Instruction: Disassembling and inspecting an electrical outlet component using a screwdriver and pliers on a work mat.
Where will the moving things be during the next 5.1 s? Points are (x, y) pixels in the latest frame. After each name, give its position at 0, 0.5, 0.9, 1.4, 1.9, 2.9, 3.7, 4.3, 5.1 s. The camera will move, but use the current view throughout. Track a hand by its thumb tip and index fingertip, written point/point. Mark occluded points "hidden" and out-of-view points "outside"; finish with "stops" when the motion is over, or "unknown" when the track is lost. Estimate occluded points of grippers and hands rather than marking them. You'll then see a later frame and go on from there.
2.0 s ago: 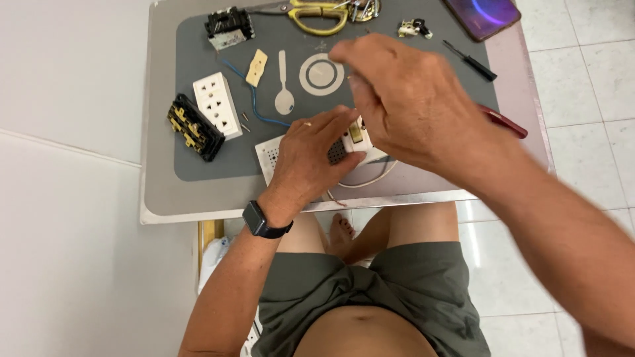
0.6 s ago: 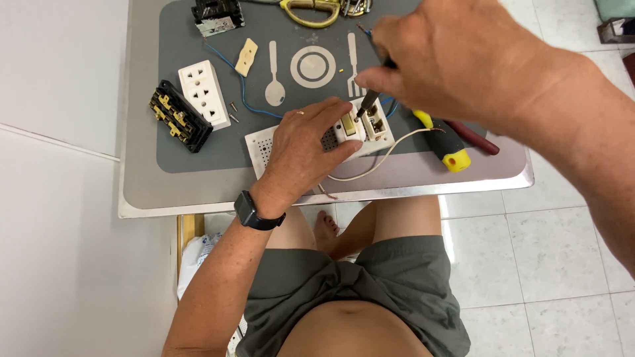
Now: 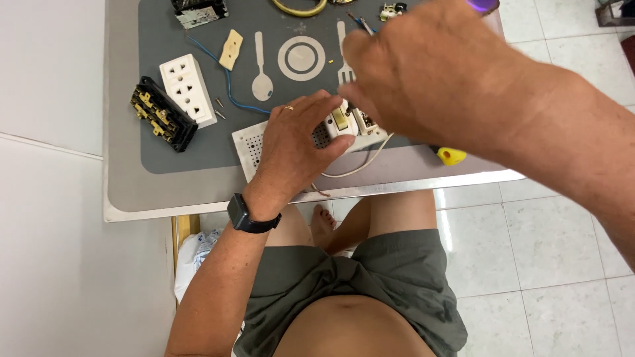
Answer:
black screwdriver with blue cap: (351, 105) (361, 84) (347, 83) (363, 74) (351, 95) (354, 89) (317, 72) stops
small thin black screwdriver: (459, 51) (459, 51) (459, 51) (459, 51) (459, 51) (459, 51) (459, 51) (486, 35) (355, 98)
right hand: (356, 73)/(404, 65) (362, 85)/(376, 54) (350, 79)/(356, 54) (379, 57)/(384, 50) (374, 79)/(372, 74) (366, 87)/(376, 73) (362, 74)/(356, 52) (484, 46)/(488, 34) (381, 95)/(371, 94)

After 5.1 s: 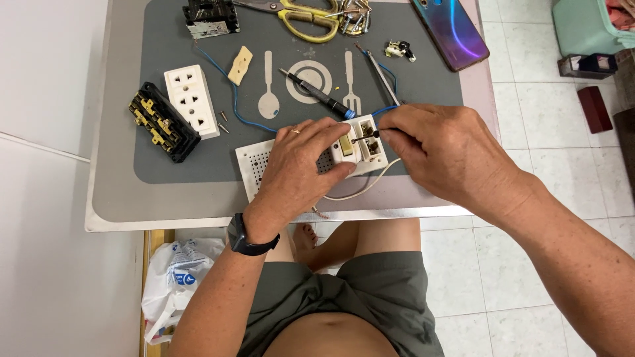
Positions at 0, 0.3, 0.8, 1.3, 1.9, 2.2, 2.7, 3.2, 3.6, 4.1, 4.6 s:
small thin black screwdriver: (371, 135) (369, 136) (361, 137) (355, 138) (357, 139) (359, 139) (357, 141) (356, 142) (355, 142) (361, 143) hidden
right hand: (394, 135)/(385, 133) (387, 138)/(380, 140) (365, 123)/(390, 129) (373, 119)/(390, 124) (385, 126)/(389, 129) (366, 124)/(399, 119) (363, 129)/(390, 121) (372, 125)/(376, 127) (382, 131)/(376, 132) (394, 131)/(384, 132) (393, 139)/(386, 137)

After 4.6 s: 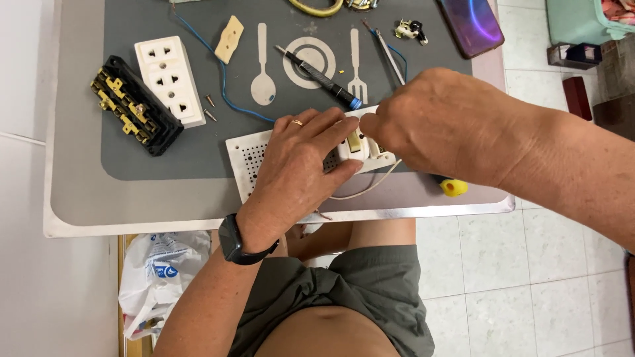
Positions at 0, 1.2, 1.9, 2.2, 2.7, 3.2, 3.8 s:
white perforated panel with switch and sockets: (311, 154) (312, 158) (310, 157) (278, 163) (309, 161) stops
left hand: (353, 168)/(355, 122) (353, 171)/(362, 127) (355, 168)/(361, 129) (373, 151)/(368, 135) (365, 144)/(368, 130) (357, 167)/(358, 127) (359, 168)/(351, 110)
right hand: (403, 132)/(395, 128) (393, 132)/(401, 142) (390, 136)/(398, 133) (372, 136)/(381, 126) (404, 117)/(412, 125) (394, 118)/(406, 120) (381, 122)/(407, 125)

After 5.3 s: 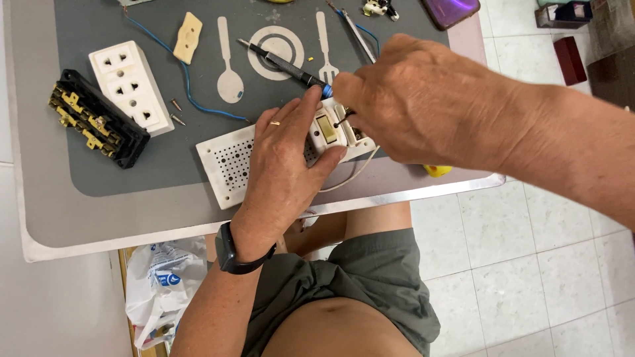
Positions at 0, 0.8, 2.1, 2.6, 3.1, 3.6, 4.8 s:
left hand: (336, 154)/(319, 91) (334, 162)/(327, 91) (330, 163)/(320, 89) (330, 163)/(317, 92) (331, 163)/(317, 95) (330, 160)/(321, 112) (325, 156)/(318, 124)
right hand: (375, 107)/(383, 109) (346, 112)/(361, 104) (354, 117)/(362, 107) (336, 118)/(342, 109) (334, 126)/(330, 110) (343, 110)/(341, 108) (325, 109)/(330, 111)

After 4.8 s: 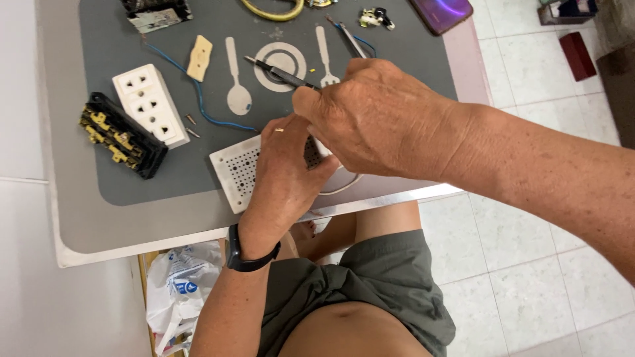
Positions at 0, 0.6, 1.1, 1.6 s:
white perforated panel with switch and sockets: (292, 156) (290, 153) (295, 157) (334, 150)
left hand: (335, 161)/(327, 131) (334, 161)/(326, 134) (337, 160)/(329, 142) (346, 166)/(366, 94)
right hand: (330, 116)/(334, 118) (324, 119)/(338, 114) (319, 140)/(349, 131) unknown

